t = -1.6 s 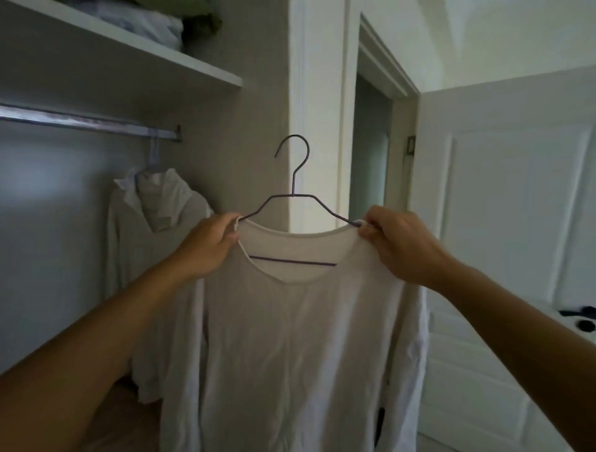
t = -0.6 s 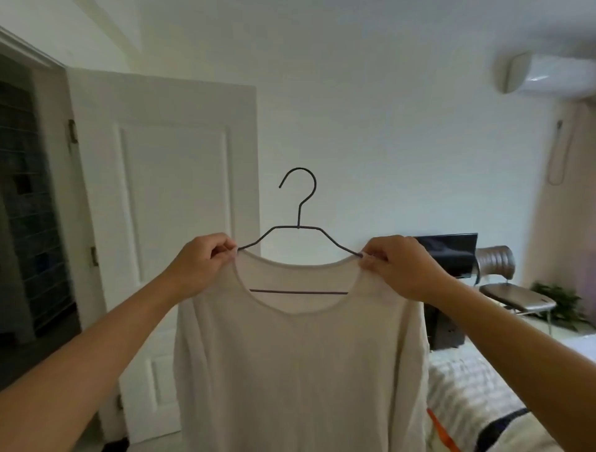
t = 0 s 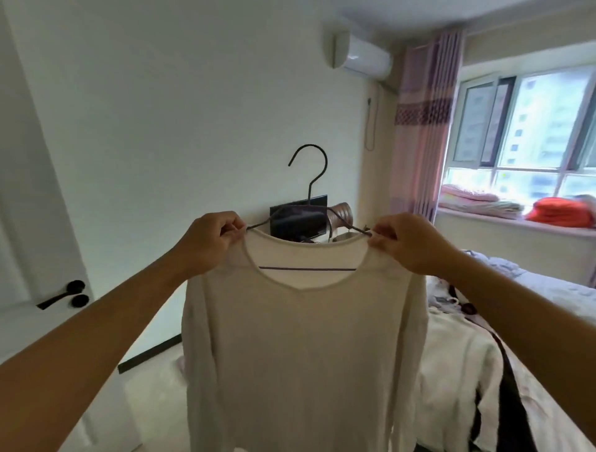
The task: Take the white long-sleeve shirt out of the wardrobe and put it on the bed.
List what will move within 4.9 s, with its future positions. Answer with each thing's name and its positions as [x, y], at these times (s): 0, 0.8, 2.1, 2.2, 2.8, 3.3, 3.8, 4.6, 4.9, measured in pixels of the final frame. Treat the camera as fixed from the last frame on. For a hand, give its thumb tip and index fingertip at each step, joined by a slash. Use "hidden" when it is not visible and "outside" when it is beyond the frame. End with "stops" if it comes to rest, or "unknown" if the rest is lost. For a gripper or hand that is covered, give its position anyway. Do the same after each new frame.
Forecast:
white round-neck long-sleeve shirt on hanger: [305, 363] [412, 341] [443, 308] [444, 308] [448, 330] [446, 347] [434, 344] stops
left hand: [241, 230]/[245, 233] [377, 253]/[380, 255] [425, 270]/[425, 273] [428, 268]/[427, 272] [430, 295]/[431, 292] [434, 316]/[428, 303] [445, 293]/[440, 288] [415, 253]/[407, 243] [406, 258]/[393, 248]
right hand: [367, 240]/[379, 248] [468, 280]/[476, 283] [486, 288]/[480, 287] [487, 287]/[482, 286] [480, 313]/[475, 307] [468, 330]/[476, 321] [460, 299]/[467, 300] [435, 247]/[439, 244] [425, 256]/[423, 249]

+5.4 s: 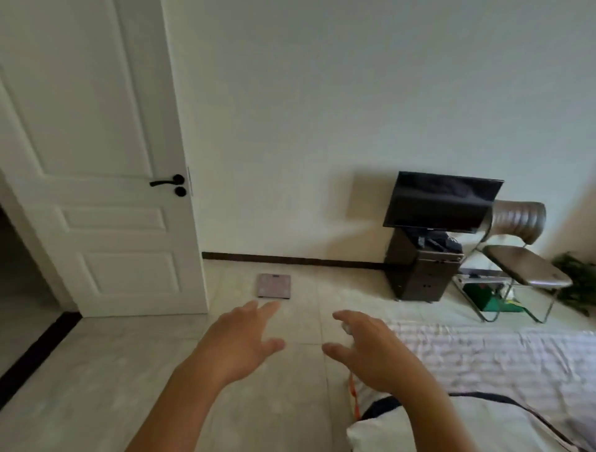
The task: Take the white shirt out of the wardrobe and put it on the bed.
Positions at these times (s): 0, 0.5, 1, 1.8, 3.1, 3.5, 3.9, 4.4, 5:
left hand: [288, 334]/[281, 291] outside outside unknown
right hand: [317, 342]/[329, 304] outside outside unknown

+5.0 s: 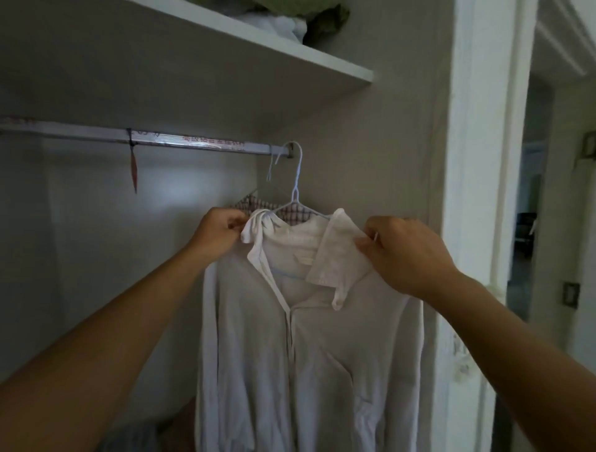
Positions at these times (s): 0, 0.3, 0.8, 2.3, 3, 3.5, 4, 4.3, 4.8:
white collared shirt on hanger: [307, 349] [342, 423] outside hidden hidden hidden hidden hidden hidden
left hand: [245, 233]/[253, 230] [274, 260]/[283, 262] [586, 361]/outside unknown
right hand: [357, 232]/[371, 245] [437, 271]/[446, 289] outside unknown

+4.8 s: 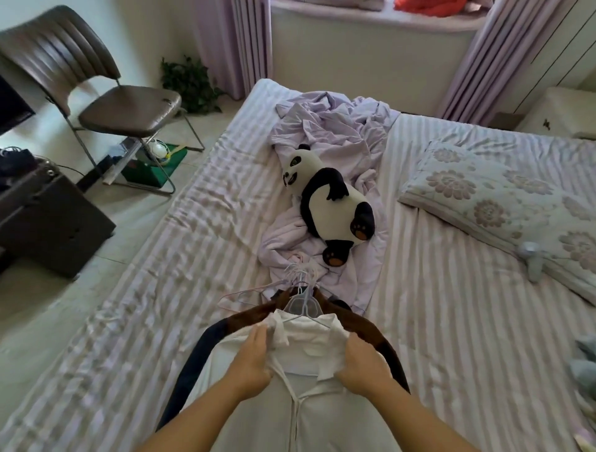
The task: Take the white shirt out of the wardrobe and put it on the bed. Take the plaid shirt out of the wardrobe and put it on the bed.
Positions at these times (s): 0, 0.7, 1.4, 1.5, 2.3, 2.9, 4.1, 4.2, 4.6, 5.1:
white collared shirt on hanger: [296, 410] [300, 424] outside outside outside hidden hidden hidden hidden hidden
left hand: [274, 370]/[274, 327] [264, 364]/[263, 316] outside unknown
right hand: [335, 368]/[344, 341] [320, 373]/[333, 333] unknown

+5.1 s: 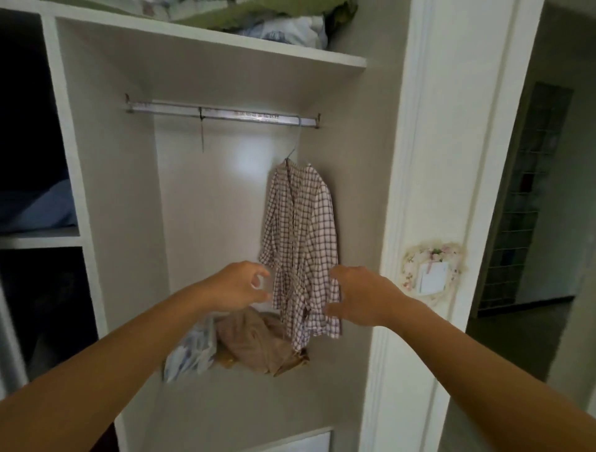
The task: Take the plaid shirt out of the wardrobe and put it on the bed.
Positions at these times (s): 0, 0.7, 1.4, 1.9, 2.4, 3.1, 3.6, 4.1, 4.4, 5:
plaid shirt on hanger: [301, 252] [301, 252] [305, 232] [315, 222] [311, 251] [337, 302] [387, 348] outside outside hidden
left hand: [272, 295]/[270, 273] [273, 217]/[278, 214] [280, 186]/[284, 178] [273, 175]/[273, 162] [268, 187]/[267, 169] [289, 212]/[286, 217] [344, 229]/[343, 235] [507, 306]/[513, 320] outside unknown
right hand: [317, 310]/[324, 283] [290, 214]/[301, 206] [311, 163]/[314, 163] [313, 142]/[315, 147] [316, 173]/[322, 177] [380, 214]/[380, 218] [479, 254]/[479, 266] outside unknown

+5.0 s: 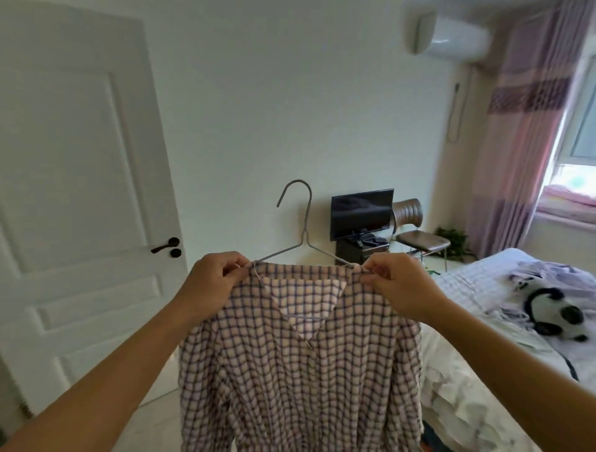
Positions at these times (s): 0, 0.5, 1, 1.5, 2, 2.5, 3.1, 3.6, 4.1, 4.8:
plaid shirt on hanger: [305, 373] [408, 325] [443, 301] [490, 314] [505, 320] [510, 322] [508, 350] [502, 361] [479, 353] [479, 353]
left hand: [250, 267]/[257, 274] [381, 248]/[388, 252] [427, 256]/[429, 258] [469, 273]/[470, 274] [489, 278]/[491, 280] [496, 287]/[499, 285] [507, 324]/[499, 306] [505, 331]/[498, 314] [506, 306]/[502, 296] [475, 253]/[463, 237]
right hand: [359, 276]/[357, 277] [466, 275]/[468, 276] [502, 287]/[504, 287] [540, 303]/[544, 303] [557, 302]/[556, 303] [554, 301]/[551, 303] [530, 328]/[543, 322] [521, 341]/[543, 333] [516, 315]/[534, 314] [490, 247]/[489, 237]

